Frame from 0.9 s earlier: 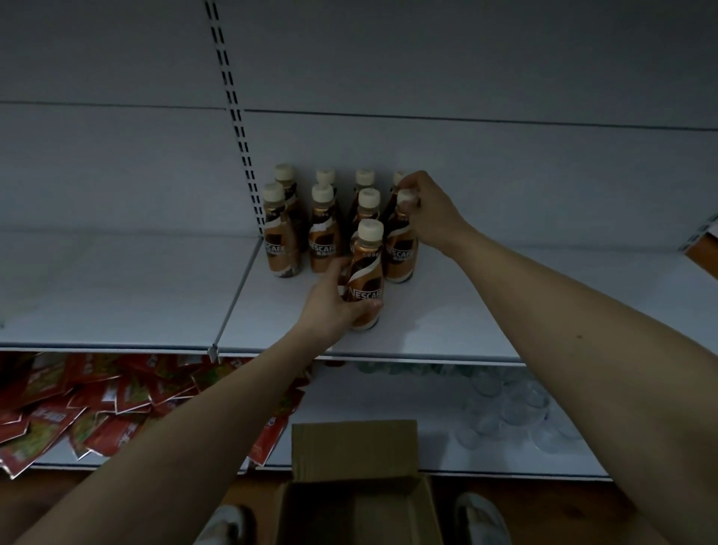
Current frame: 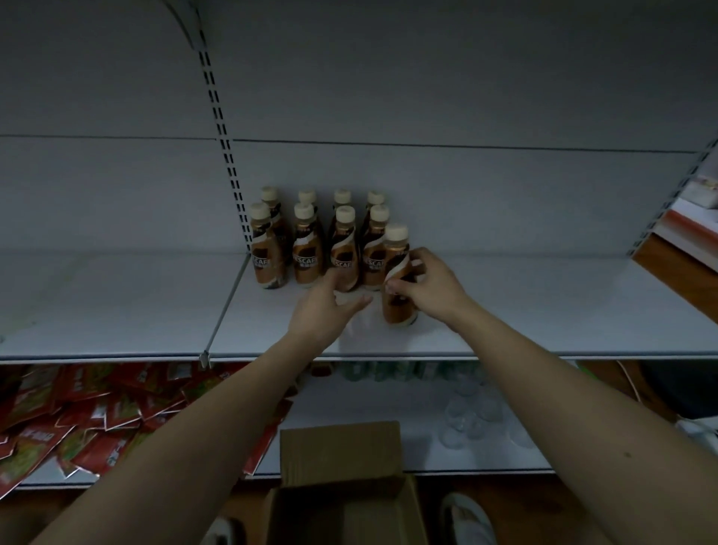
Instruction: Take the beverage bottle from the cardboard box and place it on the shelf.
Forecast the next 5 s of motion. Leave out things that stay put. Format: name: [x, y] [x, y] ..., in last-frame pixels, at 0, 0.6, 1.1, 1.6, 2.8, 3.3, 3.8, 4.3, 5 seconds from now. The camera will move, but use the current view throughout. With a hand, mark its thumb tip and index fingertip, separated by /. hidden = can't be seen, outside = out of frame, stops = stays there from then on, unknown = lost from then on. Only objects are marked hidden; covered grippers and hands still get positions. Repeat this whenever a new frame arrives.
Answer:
Nescafe coffee bottle: [397, 276] [408, 243] [396, 234] stops
Nescafe coffee bottle: [344, 249] [344, 249] [344, 249] [344, 249] [333, 246] [332, 259] [333, 261] [334, 263] hidden
left hand: [370, 295]/[350, 276] [302, 285]/[299, 279] [281, 258]/[243, 222] [280, 256]/[260, 220] [333, 221]/[332, 187] [350, 217]/[340, 192] [390, 216]/[380, 202] [369, 217]/[357, 202] [363, 235]/[368, 192]
right hand: [388, 283]/[400, 264] [401, 248]/[408, 234] [356, 187]/[356, 175] [297, 223]/[293, 211] [341, 194]/[328, 187] [360, 180]/[358, 172] [378, 194]/[364, 191] [367, 197]/[356, 188] [395, 255]/[404, 231]

